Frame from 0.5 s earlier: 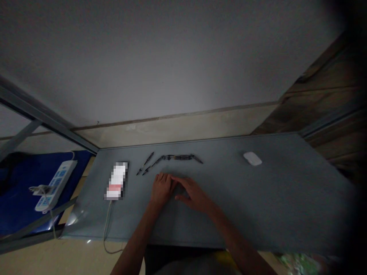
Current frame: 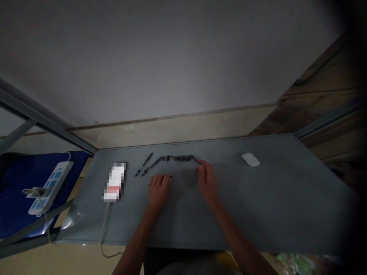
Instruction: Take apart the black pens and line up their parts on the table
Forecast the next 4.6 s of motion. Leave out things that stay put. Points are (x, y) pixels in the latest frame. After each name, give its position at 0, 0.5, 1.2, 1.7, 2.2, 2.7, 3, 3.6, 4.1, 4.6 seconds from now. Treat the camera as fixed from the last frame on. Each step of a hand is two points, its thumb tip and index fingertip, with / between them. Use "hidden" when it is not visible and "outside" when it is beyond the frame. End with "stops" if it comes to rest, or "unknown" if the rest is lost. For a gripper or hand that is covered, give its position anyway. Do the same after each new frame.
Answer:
black pen: (196, 160) (204, 157) (187, 173) (181, 176) (177, 180) (176, 182) stops
left hand: (168, 179)/(170, 177) (168, 179)/(171, 173) (170, 180)/(172, 176) (173, 181)/(173, 175) (176, 184)/(176, 180) (176, 184)/(175, 181) (175, 184)/(175, 182) (178, 185)/(176, 182) (175, 183)/(175, 180) (166, 180)/(168, 176)
right hand: (198, 167)/(196, 160) (202, 158)/(203, 158) (191, 172)/(190, 170) (184, 175)/(183, 173) (177, 180)/(179, 187) (178, 181)/(181, 188) (177, 184)/(178, 185) (178, 183)/(179, 185) (178, 178)/(178, 184) (184, 180)/(181, 185)

